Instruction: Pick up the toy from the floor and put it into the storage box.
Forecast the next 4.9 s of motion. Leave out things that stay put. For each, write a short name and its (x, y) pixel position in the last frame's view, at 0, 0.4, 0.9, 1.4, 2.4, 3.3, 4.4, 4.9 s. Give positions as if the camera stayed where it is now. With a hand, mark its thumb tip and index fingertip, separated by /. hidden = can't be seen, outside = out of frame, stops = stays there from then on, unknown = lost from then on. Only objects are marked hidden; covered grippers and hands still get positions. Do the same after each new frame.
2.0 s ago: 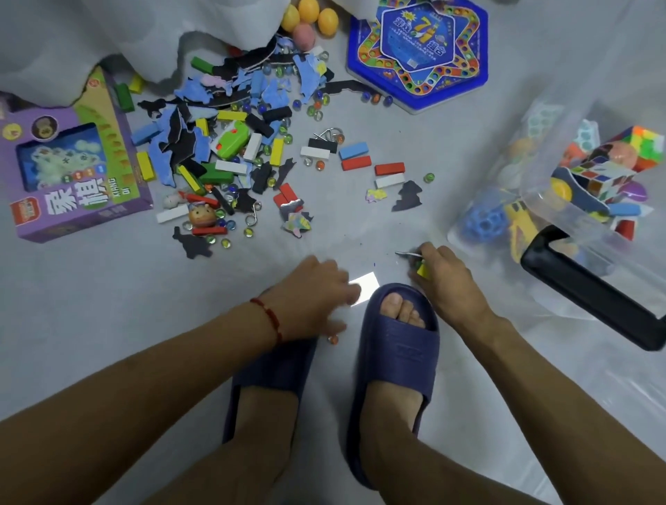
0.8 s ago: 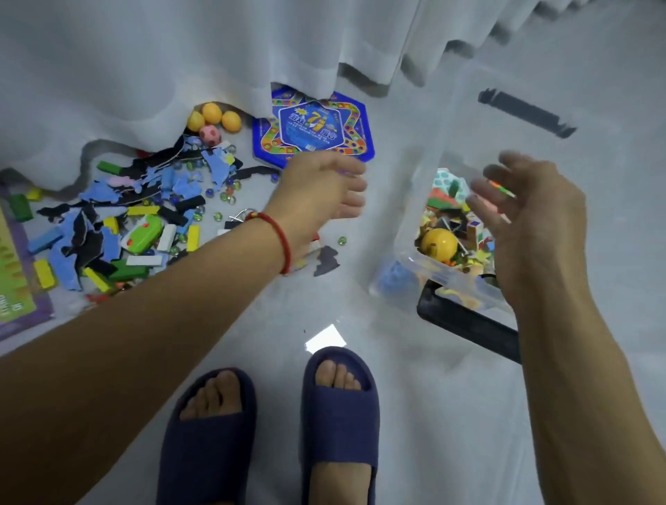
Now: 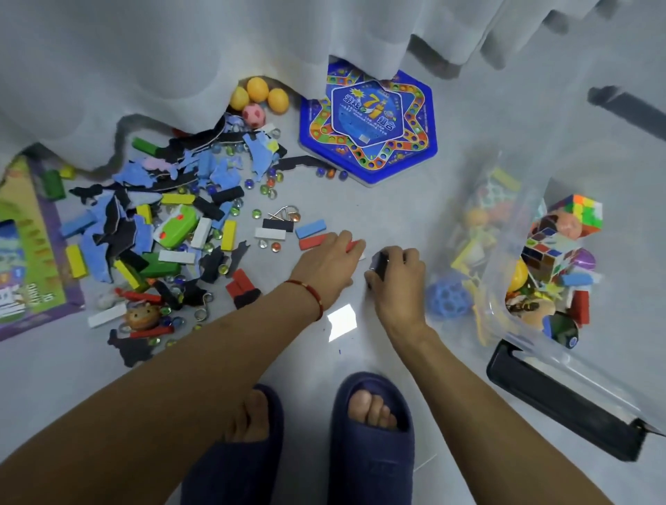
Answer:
small black puzzle piece: (379, 264) (367, 257) (350, 247) hidden hidden outside hidden hidden
red and white blocks: (354, 248) (340, 273) (251, 265) (206, 285) (249, 308) (508, 273) hidden hidden
multicolored puzzle piece: (253, 313) (253, 313) (253, 313) (253, 313) (266, 312) (617, 274) hidden hidden
blue and red blocks: (312, 234) (312, 234) (312, 234) (312, 234) (312, 234) hidden (309, 238) (346, 281)
pair of red blocks: (240, 283) (240, 283) (240, 283) (240, 283) (240, 283) (240, 283) (240, 283) (262, 303)
left hand: (351, 273)/(363, 236) (330, 290)/(337, 261) (257, 269)/(265, 274) (215, 291)/(212, 294) (272, 319)/(261, 319) (606, 275)/(612, 284) (231, 329)/(230, 302) (259, 317)/(259, 294)
right hand: (375, 270)/(381, 257) (377, 283)/(371, 276) (341, 248)/(338, 236) (258, 281)/(247, 251) (317, 305)/(332, 302) outside (315, 252)/(319, 229) (343, 282)/(336, 280)

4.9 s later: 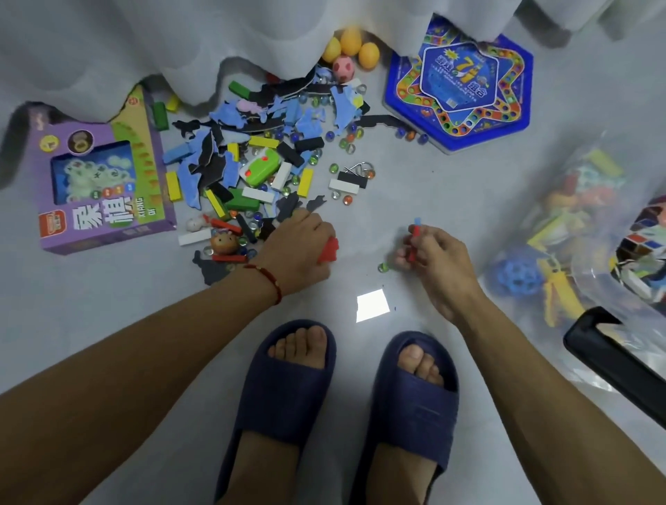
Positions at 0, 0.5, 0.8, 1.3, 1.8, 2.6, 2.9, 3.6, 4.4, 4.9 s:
blue and red blocks: (415, 239) (403, 259) outside hidden hidden hidden hidden hidden hidden hidden
pair of red blocks: (328, 250) (339, 275) (486, 234) hidden hidden hidden hidden hidden hidden hidden
thin red block: (229, 258) (229, 258) (229, 258) (229, 258) (229, 258) (239, 258) (239, 258) (213, 255) hidden hidden
left hand: (325, 262)/(327, 240) (349, 259)/(364, 255) (534, 198)/(549, 213) outside/(646, 194) (223, 299)/(202, 276) (242, 265)/(232, 230) (237, 263)/(231, 235) (212, 260)/(210, 238) outside (150, 295)/(162, 275)
right hand: (412, 240)/(404, 238) (397, 259)/(403, 267) outside/(665, 262) outside (305, 288)/(299, 251) (259, 251)/(259, 233) (285, 250)/(273, 236) (289, 243)/(272, 248) outside (384, 283)/(375, 278)

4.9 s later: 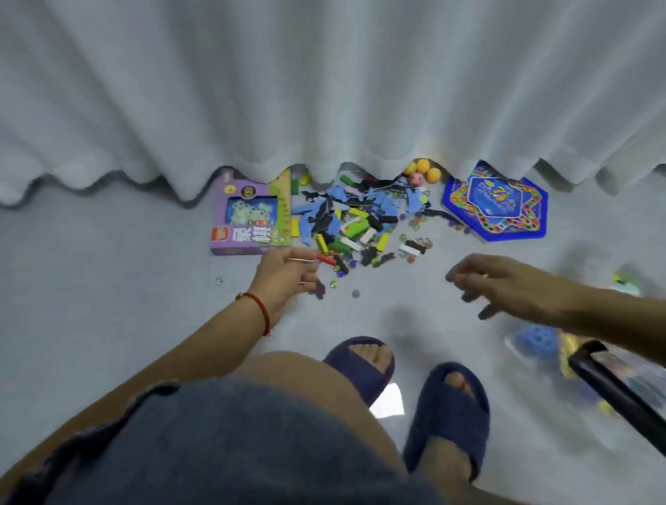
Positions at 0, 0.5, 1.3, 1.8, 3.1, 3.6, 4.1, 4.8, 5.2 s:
wide black puzzle piece: (318, 288) (306, 271) (311, 287) hidden hidden (344, 280) (355, 286) (355, 290) (363, 294)
white block: (300, 261) (300, 261) (299, 270) (302, 269) hidden (351, 254) (363, 259) (363, 261) (371, 264)
black and white blocks with metal rings: (412, 248) (412, 248) (412, 248) (412, 248) (412, 248) (410, 246) (411, 251) (444, 235) (456, 258)
left hand: (307, 272)/(316, 262) (203, 280)/(190, 271) (291, 272)/(290, 262) (299, 277)/(296, 280) unknown
right hand: (455, 275)/(447, 278) (294, 296)/(293, 281) (308, 288)/(313, 284) (349, 288)/(349, 283) unknown

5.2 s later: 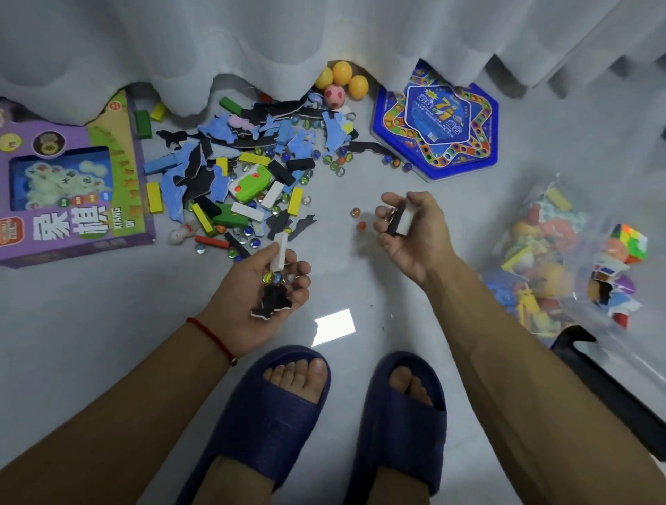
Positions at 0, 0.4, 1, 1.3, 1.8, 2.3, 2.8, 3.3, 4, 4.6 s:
white block: (279, 252) (637, 158) hidden hidden hidden hidden hidden hidden hidden hidden
black and white blocks with metal rings: (401, 219) outside hidden hidden hidden hidden hidden hidden hidden hidden
pair of orange balls: (350, 80) (350, 80) (350, 80) (350, 80) (350, 80) (342, 76) (373, 63) outside hidden hidden
pink ball and orange ball: (330, 87) (330, 87) (330, 87) (330, 87) (330, 87) (334, 94) (344, 98) (586, 64) hidden hidden
left hand: (280, 244)/(295, 258) (635, 157)/(659, 191) (651, 202)/(637, 210) (296, 236)/(303, 240) (317, 124)/(324, 99) (332, 100)/(330, 74) (347, 102)/(347, 95) (645, 22)/(621, 46) (407, 156)/(398, 162) (317, 201)/(314, 180)
right hand: (404, 200)/(384, 203) outside outside (493, 290)/(476, 282) (382, 132)/(384, 111) (351, 96)/(338, 63) (372, 73)/(369, 52) outside (603, 134)/(577, 146) (363, 202)/(397, 174)

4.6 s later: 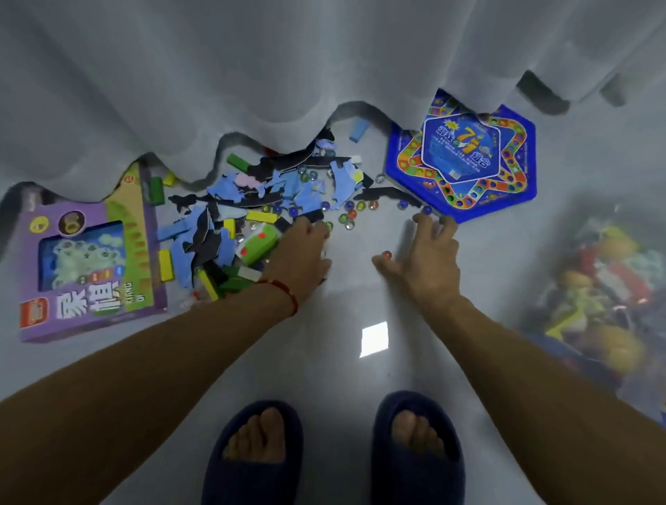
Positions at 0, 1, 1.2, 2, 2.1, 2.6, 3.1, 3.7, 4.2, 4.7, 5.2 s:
blue and orange marbles: (428, 211) (338, 275) (336, 276) (340, 270) (333, 267) (316, 272) (318, 266) (314, 261) (326, 255) (532, 157) hidden
long black puzzle piece: (388, 194) (388, 194) (388, 194) (388, 194) (388, 194) (378, 198) (360, 143) (352, 145) (421, 113) outside hidden
blue and black dolphin puzzle section: (346, 180) (346, 180) (346, 180) (346, 180) (346, 180) (346, 180) (342, 180) (343, 170) (391, 140) outside hidden
left hand: (326, 258)/(322, 235) (340, 246)/(359, 252) (336, 246)/(356, 254) (329, 241)/(360, 244) (327, 243)/(353, 244) (308, 243)/(331, 253) (309, 235)/(333, 245) (306, 229)/(331, 240) (324, 220)/(352, 231) outside unknown
right hand: (376, 256)/(414, 222) (407, 213)/(415, 193) (401, 218)/(403, 205) (333, 245)/(336, 244) (337, 222)/(337, 230) (392, 203)/(397, 195) (352, 171)/(369, 156) (333, 182)/(357, 164) (378, 159)/(397, 158) outside unknown

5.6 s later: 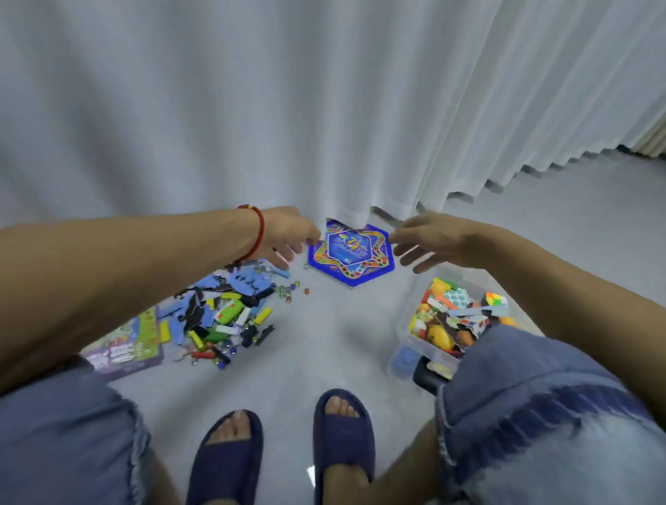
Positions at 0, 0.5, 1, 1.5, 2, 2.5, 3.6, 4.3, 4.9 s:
bunch of blue and black puzzle pieces: (190, 310) (193, 306) (195, 301) (196, 301) (164, 287) (303, 242) hidden hidden hidden
bunch of dark flat puzzle pieces: hidden (242, 274) (236, 279) (230, 286) (244, 270) (382, 237) hidden hidden hidden
left hand: (317, 242)/(311, 245) (186, 311)/(191, 310) (213, 312)/(188, 297) (206, 309)/(194, 293) (164, 288)/(161, 292) (301, 223)/(303, 230) (197, 316)/(205, 310) (212, 303)/(200, 282) (208, 300)/(193, 283)
right hand: (391, 237)/(393, 246) (263, 316)/(261, 302) (232, 296)/(235, 271) (249, 292)/(239, 276) (244, 269)/(246, 262) (385, 232)/(378, 236) (268, 287)/(267, 290) (223, 299)/(211, 269) (253, 282)/(227, 269)

